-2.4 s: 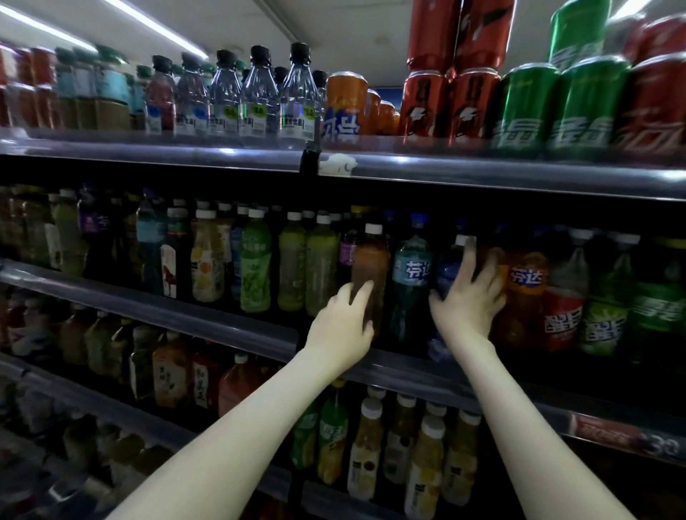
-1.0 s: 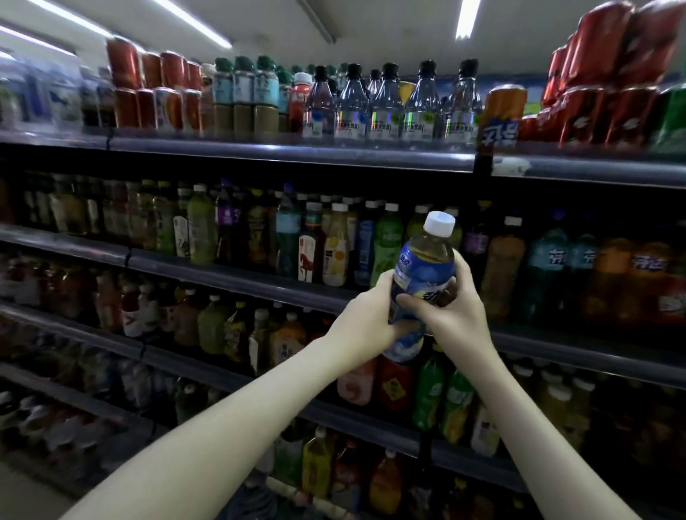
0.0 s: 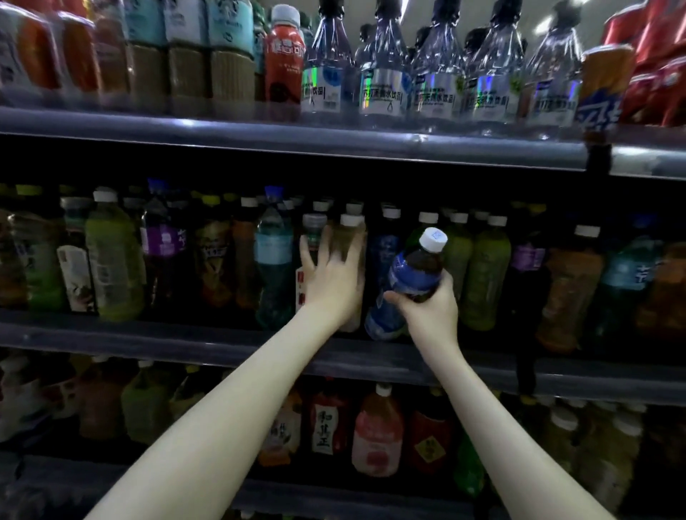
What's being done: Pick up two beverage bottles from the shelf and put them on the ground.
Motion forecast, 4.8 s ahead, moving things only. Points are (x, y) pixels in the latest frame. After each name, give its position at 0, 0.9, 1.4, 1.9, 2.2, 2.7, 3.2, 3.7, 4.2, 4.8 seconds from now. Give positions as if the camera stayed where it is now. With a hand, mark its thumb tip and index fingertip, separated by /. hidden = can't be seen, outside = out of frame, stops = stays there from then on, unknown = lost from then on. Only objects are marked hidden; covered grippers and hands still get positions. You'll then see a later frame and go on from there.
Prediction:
blue-labelled tea bottle with white cap: (407, 285) (388, 276) stops
yellow juice bottle with white label and cap: (349, 268) (350, 277) (486, 330) outside outside (646, 472) (642, 459) (655, 467) stops
orange-labelled tea bottle with white cap: (570, 289) (570, 289) (570, 289) (570, 289) (570, 289) (570, 289) (570, 289) (570, 289) (568, 286) (609, 297)
left hand: (360, 264)/(356, 217) (366, 286)/(330, 236) (521, 354)/(509, 304) outside/(658, 472) (634, 498)/(615, 458) (621, 467)/(591, 436) (638, 472)/(596, 440) outside (597, 292)/(587, 237) (619, 322)/(642, 265)
right hand: (385, 293)/(420, 266) (379, 294)/(416, 243) (461, 348)/(463, 323) outside/(685, 508) outside (642, 500)/(640, 464) (651, 494)/(653, 457) outside/(681, 361) (595, 297)/(671, 250) (624, 323)/(640, 264)

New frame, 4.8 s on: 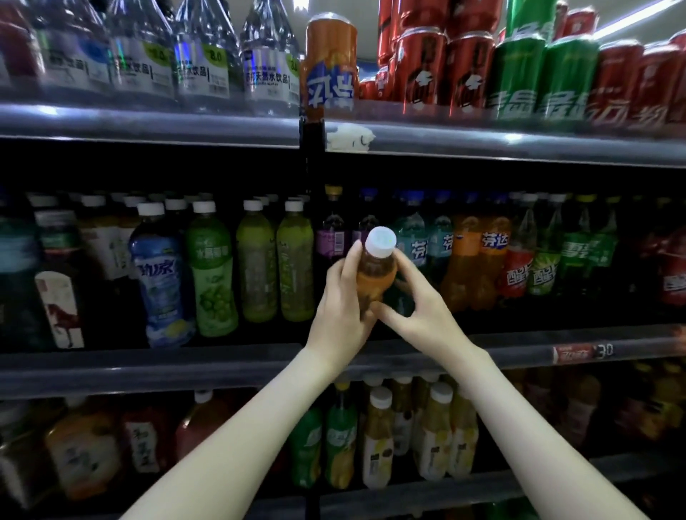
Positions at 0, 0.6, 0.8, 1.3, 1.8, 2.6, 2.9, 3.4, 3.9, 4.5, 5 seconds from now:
blue-labelled tea bottle with white cap: (163, 277) (163, 277) (163, 277) (163, 277) (163, 277) (47, 268) outside stops
orange-labelled tea bottle with white cap: (373, 277) (315, 397) (274, 433) outside (146, 371) (166, 298) (117, 313) (48, 333) outside outside outside
teal Fanta bottle with blue cap: (1, 266) (1, 266) (1, 266) (1, 266) (1, 266) (1, 266) outside outside outside outside (146, 305)
left hand: (377, 301)/(360, 242) (324, 444)/(308, 362) (276, 490)/(281, 418) outside (59, 375)/(80, 347) (170, 294)/(156, 265) (23, 253)/outside outside outside outside (155, 321)/(144, 251)
right hand: (368, 302)/(382, 241) (285, 407)/(305, 360) (246, 436)/(262, 397) outside (99, 385)/(156, 341) (145, 310)/(183, 283) (105, 324)/(136, 297) (41, 349)/(79, 313) outside outside (133, 362)/(148, 303)

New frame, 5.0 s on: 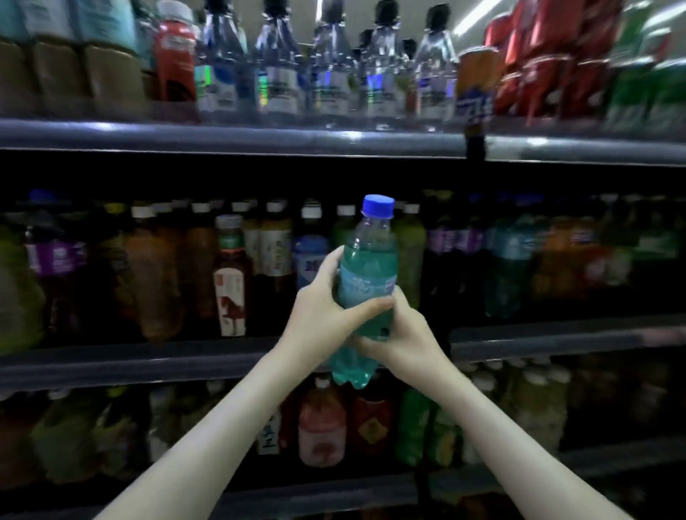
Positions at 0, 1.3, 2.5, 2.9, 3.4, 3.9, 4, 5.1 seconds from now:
teal Fanta bottle with blue cap: (364, 289) (545, 255) stops
clear soda bottle with red label and white cap: hidden outside outside outside outside outside outside (597, 254)
left hand: (391, 300)/(361, 246) (523, 287)/(494, 237) outside outside outside (671, 278)/(656, 255) (659, 280)/(644, 258) (659, 319)/(646, 305)
right hand: (347, 338)/(359, 289) (527, 283)/(551, 260) outside outside outside outside outside (671, 317)/(661, 298)

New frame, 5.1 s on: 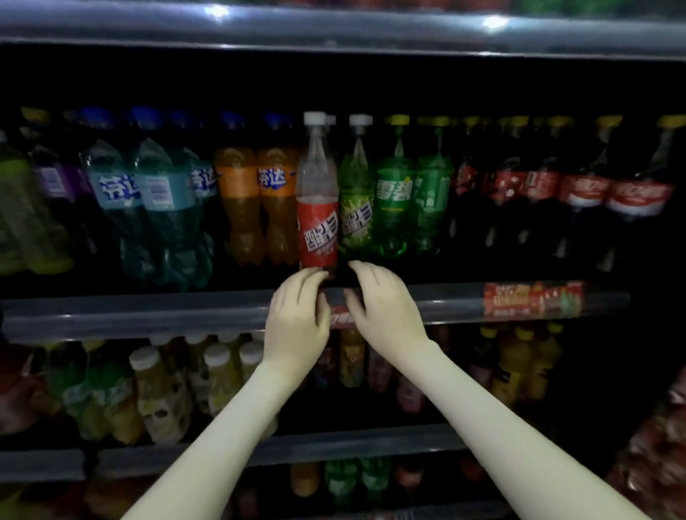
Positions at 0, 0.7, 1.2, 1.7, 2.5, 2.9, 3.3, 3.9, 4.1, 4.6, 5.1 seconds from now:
left hand: (320, 295)/(322, 274) (344, 505)/(332, 462) outside unknown
right hand: (348, 292)/(353, 265) (395, 499)/(388, 459) outside outside outside unknown

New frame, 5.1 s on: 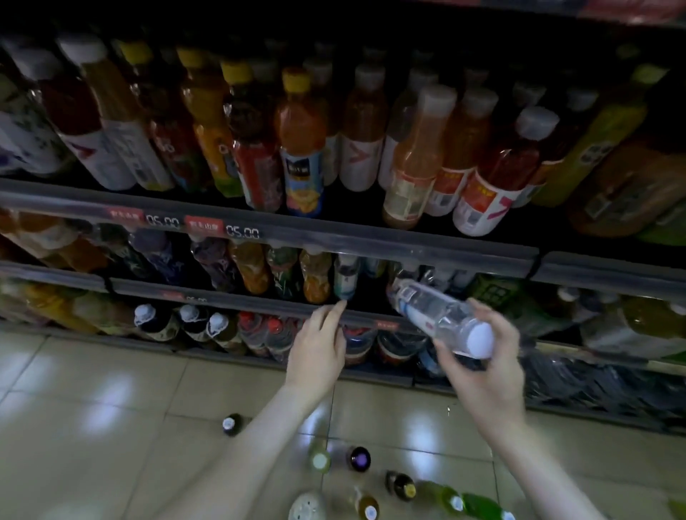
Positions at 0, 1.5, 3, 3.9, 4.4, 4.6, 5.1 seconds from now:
clear drink bottle with pale label and white cap: (442, 317) (386, 275) hidden hidden hidden hidden hidden
red-labelled iced tea bottle with yellow cap: (253, 142) (253, 142) (274, 144) (332, 174) outside outside outside
orange juice bottle with blue label and yellow cap: (301, 146) (301, 146) (311, 155) (441, 224) outside outside hidden
left hand: (340, 332)/(343, 300) (362, 304)/(358, 267) (251, 139)/(222, 52) (330, 163)/(311, 62) outside unknown
right hand: (434, 346)/(468, 310) (365, 305)/(380, 262) (270, 143)/(317, 107) (396, 217)/(481, 162) outside unknown

